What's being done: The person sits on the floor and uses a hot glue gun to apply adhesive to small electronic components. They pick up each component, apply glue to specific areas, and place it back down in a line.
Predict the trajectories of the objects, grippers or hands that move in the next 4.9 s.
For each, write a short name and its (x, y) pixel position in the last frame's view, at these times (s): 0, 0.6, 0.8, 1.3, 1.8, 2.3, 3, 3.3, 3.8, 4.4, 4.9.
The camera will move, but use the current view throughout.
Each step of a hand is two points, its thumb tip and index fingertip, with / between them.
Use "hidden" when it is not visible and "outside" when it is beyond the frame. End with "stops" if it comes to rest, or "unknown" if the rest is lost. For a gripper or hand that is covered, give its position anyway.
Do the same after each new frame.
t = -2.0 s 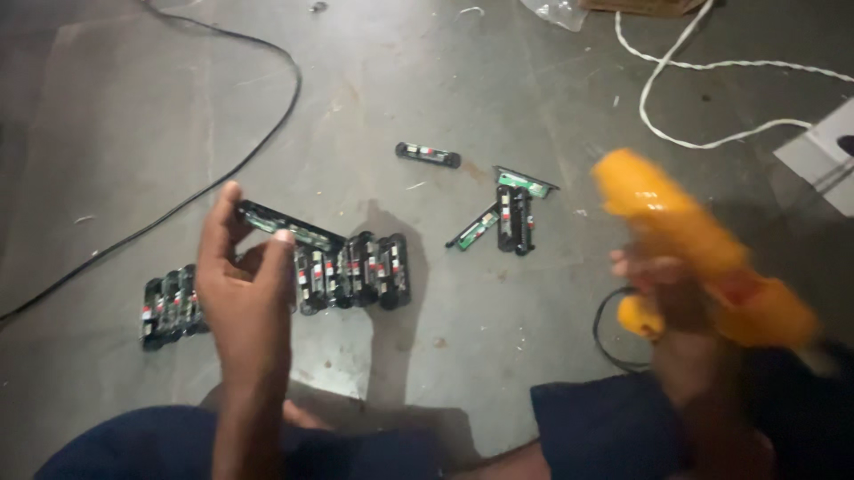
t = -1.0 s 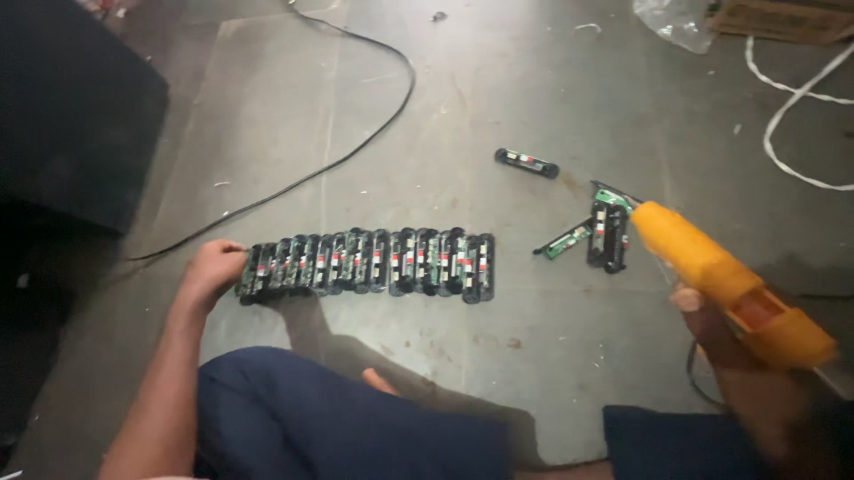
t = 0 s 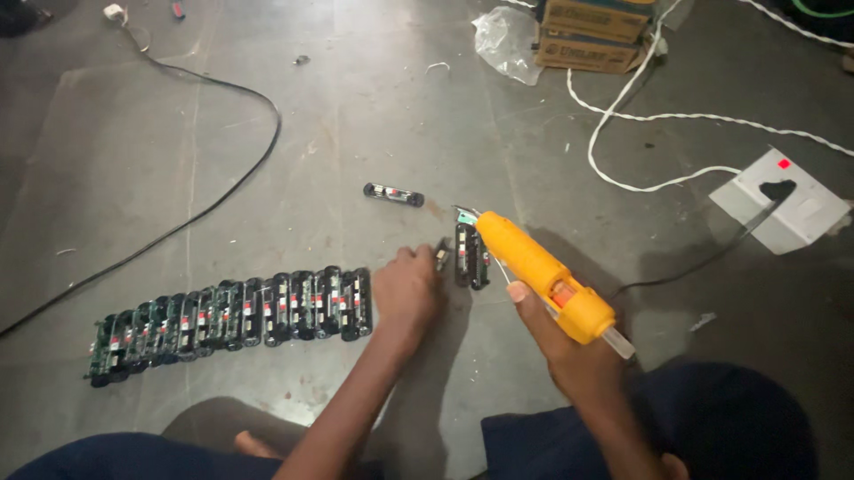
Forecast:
yellow hot glue gun: (544, 273) (514, 291) (508, 303) (510, 313) (508, 315) (508, 317) (510, 321) (509, 321) stops
black module with green circuit board: (439, 259) (388, 282) (394, 286) (402, 279) (405, 280) (403, 280) (401, 278) (400, 276) (394, 273) stops
left hand: (438, 271)/(425, 259) (393, 292)/(387, 260) (393, 287)/(399, 267) (395, 282)/(399, 263) (403, 283)/(407, 264) (402, 283)/(407, 262) (398, 283)/(403, 261) (395, 280)/(401, 259) (388, 277)/(395, 258) stops
right hand: (517, 293)/(527, 285) (499, 316)/(502, 321) (490, 326)/(491, 326) (493, 337)/(497, 325) (488, 347)/(494, 328) (485, 354)/(488, 328) (489, 354)/(497, 335) (486, 358)/(491, 336) (490, 370)/(483, 347) (484, 365)/(489, 341) (491, 367)/(480, 345)

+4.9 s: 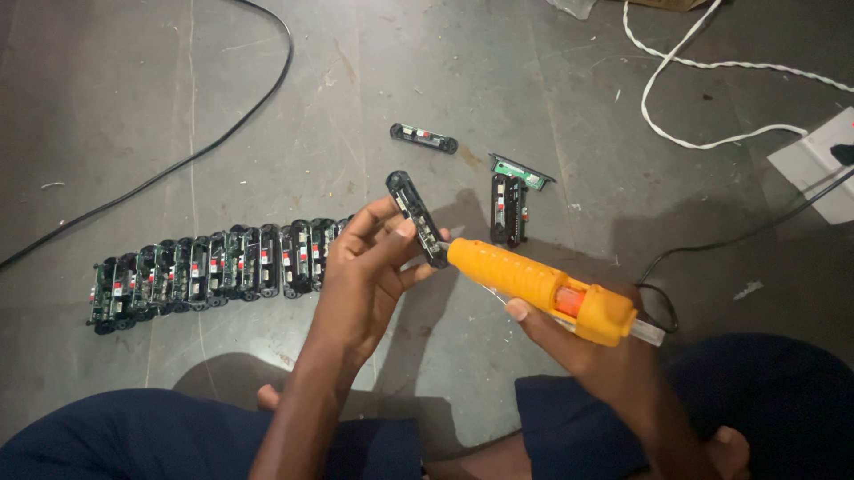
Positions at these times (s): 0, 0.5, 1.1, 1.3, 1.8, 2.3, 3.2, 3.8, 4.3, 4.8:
yellow hot glue gun: (540, 287) (541, 283) (546, 275) (606, 255) (603, 234) (583, 241) (578, 246) (588, 243) (603, 228) (600, 227)
black module with green circuit board: (418, 220) (428, 225) (437, 232) (431, 234) (422, 224) (426, 226) (436, 219) (453, 226) (479, 257) (506, 276)
left hand: (406, 224)/(412, 204) (418, 231)/(423, 206) (428, 236)/(433, 212) (421, 237)/(423, 217) (414, 237)/(392, 197) (421, 242)/(401, 209) (402, 222)/(424, 210) (419, 243)/(443, 221) (450, 257)/(477, 239) (482, 290)/(502, 266)
right hand: (520, 328)/(509, 304) (515, 323)/(520, 300) (517, 320)/(516, 294) (573, 275)/(577, 266) (569, 256)/(575, 243) (554, 265)/(559, 255) (553, 269)/(548, 270) (561, 264)/(554, 264) (584, 244)/(573, 248) (583, 246)/(565, 258)

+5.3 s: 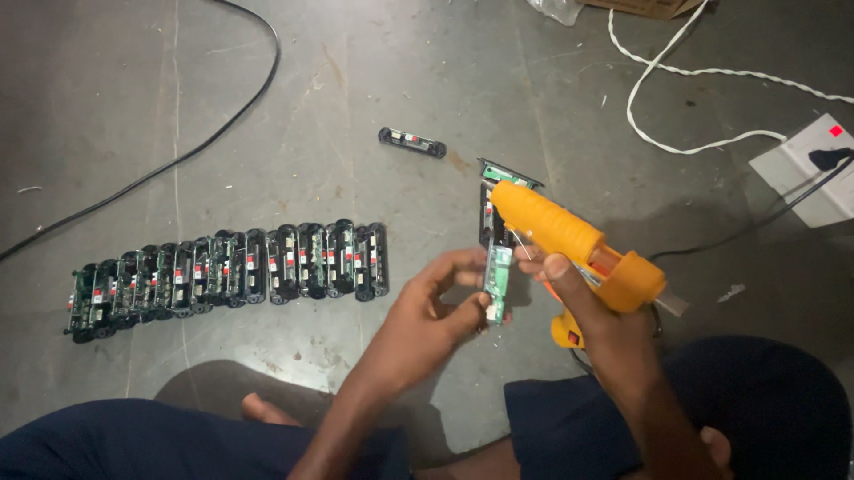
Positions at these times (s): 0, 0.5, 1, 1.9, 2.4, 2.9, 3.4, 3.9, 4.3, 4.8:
yellow hot glue gun: (576, 244) (543, 267) stops
black module with green circuit board: (496, 283) (448, 252) (444, 255) stops
left hand: (488, 303)/(492, 259) (450, 277)/(433, 206) (446, 277)/(427, 209) stops
right hand: (556, 267)/(544, 247) (527, 295)/(519, 290) (522, 294)/(530, 294) stops

